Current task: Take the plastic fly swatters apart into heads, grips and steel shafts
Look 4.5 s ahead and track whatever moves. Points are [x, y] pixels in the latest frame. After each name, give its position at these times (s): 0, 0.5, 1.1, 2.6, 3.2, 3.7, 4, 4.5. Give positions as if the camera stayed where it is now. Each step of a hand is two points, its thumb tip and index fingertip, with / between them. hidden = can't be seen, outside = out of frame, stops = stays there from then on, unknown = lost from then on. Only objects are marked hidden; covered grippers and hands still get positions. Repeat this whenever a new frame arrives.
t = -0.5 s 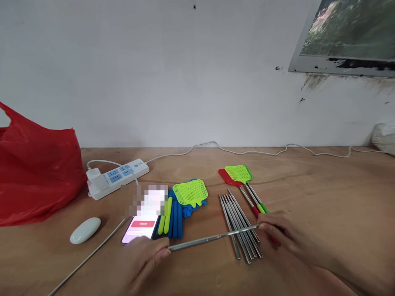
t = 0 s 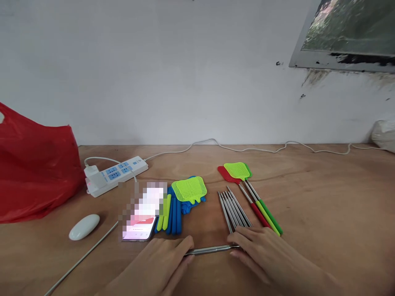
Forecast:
telescopic steel shaft: [210, 250] [215, 249] [211, 255] [205, 249] [205, 245] [209, 248] [209, 241] [219, 246]
left hand: [192, 254]/[188, 265] [191, 254]/[188, 264] [197, 263]/[196, 272] [191, 251]/[185, 260] [186, 248]/[179, 260] [199, 250]/[189, 260] [192, 243]/[185, 257] [199, 251]/[192, 264]
right hand: [232, 250]/[233, 254] [237, 242]/[243, 260] [231, 251]/[233, 264] [241, 259]/[232, 251] [242, 239]/[244, 248] [228, 247]/[229, 253] [243, 237]/[239, 236] [247, 193]/[221, 192]

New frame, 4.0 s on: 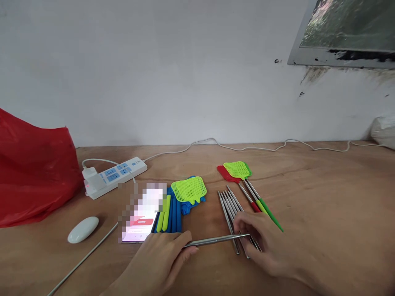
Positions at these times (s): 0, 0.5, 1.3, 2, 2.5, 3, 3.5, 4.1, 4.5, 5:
telescopic steel shaft: [210, 241] [220, 246] [217, 248] [234, 215] [252, 211] [254, 214] hidden hidden hidden hidden
bunch of steel shafts: [236, 216] [236, 216] [236, 216] [236, 216] [236, 216] [236, 216] [238, 224] [244, 224] stops
left hand: [193, 243]/[185, 258] [200, 251]/[193, 265] [209, 251]/[201, 262] [209, 217]/[212, 223] [202, 227]/[205, 235] [202, 228]/[204, 238] [202, 229]/[204, 237] [205, 232]/[205, 241] stops
right hand: [243, 237]/[240, 236] [247, 192]/[221, 192] [237, 196]/[208, 198] [235, 182]/[233, 191] [233, 187]/[235, 188] [237, 189]/[238, 189] [223, 211]/[217, 198] [230, 206]/[223, 188] stops

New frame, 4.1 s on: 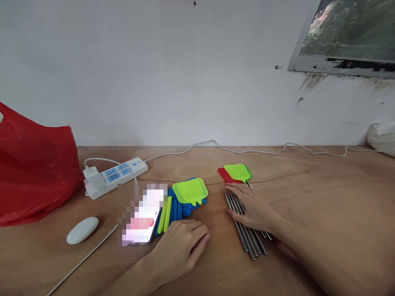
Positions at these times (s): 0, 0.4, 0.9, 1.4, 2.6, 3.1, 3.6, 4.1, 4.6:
lime green swatter head: [237, 172] [237, 172] [237, 172] [237, 172] [213, 163] [196, 194] [202, 196] [201, 197] [199, 196]
lime green swatter grip: hidden hidden hidden hidden hidden [274, 204] [274, 211] [282, 213] [277, 208]
telescopic steel shaft: hidden hidden hidden hidden [243, 186] [233, 199] [239, 204] stops
left hand: [206, 235]/[207, 244] [207, 236]/[208, 245] [206, 237]/[207, 245] [206, 238]/[207, 246] [204, 230]/[207, 238] [188, 198]/[186, 189] [194, 203]/[192, 209] [194, 202]/[192, 209] [191, 196]/[190, 197]
right hand: [231, 209]/[224, 190] [232, 208]/[224, 193] [234, 210]/[223, 193] [244, 193]/[239, 188] [243, 188]/[240, 185] [231, 201]/[225, 197] [231, 205]/[225, 207] [232, 206]/[230, 210] [231, 205]/[232, 203]

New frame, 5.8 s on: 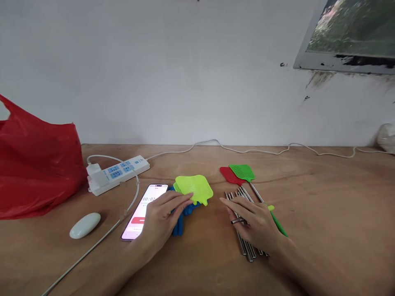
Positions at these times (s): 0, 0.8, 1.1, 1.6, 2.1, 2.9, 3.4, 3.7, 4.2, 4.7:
lime green swatter grip: [270, 208] [271, 206] [240, 204] [214, 215] [209, 214] [192, 211] [191, 199] [183, 202] [178, 194] [173, 210]
telescopic steel shaft: [241, 219] [240, 214] [289, 218] [248, 198] [241, 194] [248, 195] [247, 197] [245, 200] [242, 202] [241, 205]
left hand: [190, 201]/[194, 197] [186, 196]/[187, 200] [188, 199]/[189, 203] [204, 220]/[201, 222] [203, 221]/[198, 225] [193, 217]/[198, 187] [188, 208]/[193, 187] [188, 202]/[192, 199] [181, 194]/[184, 182] [176, 199]/[174, 190]
right hand: [233, 211]/[220, 200] [234, 209]/[232, 217] [302, 218]/[271, 222] [253, 185]/[242, 198] [241, 192]/[237, 194] [253, 181]/[251, 189] [250, 182]/[249, 190] [248, 183]/[247, 191] [245, 185]/[242, 191] [243, 186]/[242, 195]

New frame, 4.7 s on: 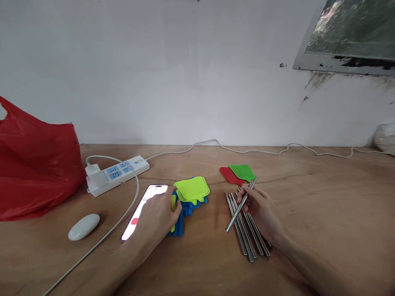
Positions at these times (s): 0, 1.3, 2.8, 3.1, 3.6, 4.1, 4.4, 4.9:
lime green swatter grip: [173, 210] [173, 202] stops
telescopic steel shaft: [241, 205] [237, 214] [238, 216] [237, 215] [228, 215] [221, 220] [221, 219] [223, 216]
left hand: [176, 199]/[174, 190] [192, 209]/[193, 213] [192, 210]/[193, 216] [192, 211]/[193, 217] [200, 218]/[203, 212] [204, 222]/[205, 223] [204, 223]/[206, 227] [202, 219]/[203, 221]
right hand: [243, 186]/[242, 195] [226, 208]/[229, 229] [224, 214]/[239, 229] [226, 213]/[229, 226] [224, 218]/[219, 216] [222, 223]/[215, 222] [223, 223]/[219, 221] [229, 214]/[232, 220]

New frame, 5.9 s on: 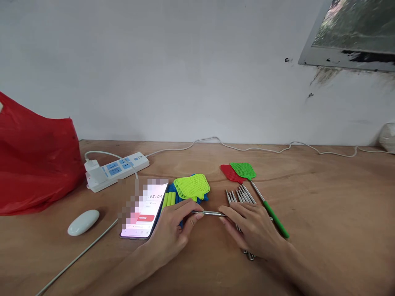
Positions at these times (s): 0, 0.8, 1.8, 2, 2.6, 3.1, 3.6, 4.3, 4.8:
telescopic steel shaft: [220, 215] [222, 215] [224, 217] [225, 215] [232, 205] [223, 207] [219, 218] stops
left hand: [199, 212]/[203, 217] [201, 212]/[207, 216] [200, 215]/[198, 228] [200, 214]/[196, 228] [190, 202]/[193, 208] [193, 208]/[195, 215] [201, 221]/[203, 230] [202, 218]/[201, 223] [200, 222]/[197, 233]
right hand: [224, 217]/[218, 213] [226, 217]/[223, 215] [228, 220]/[225, 217] [230, 217]/[226, 215] [239, 208]/[234, 207] [228, 212]/[229, 207] [232, 213]/[232, 224] [234, 210]/[234, 219] [233, 213]/[233, 222]

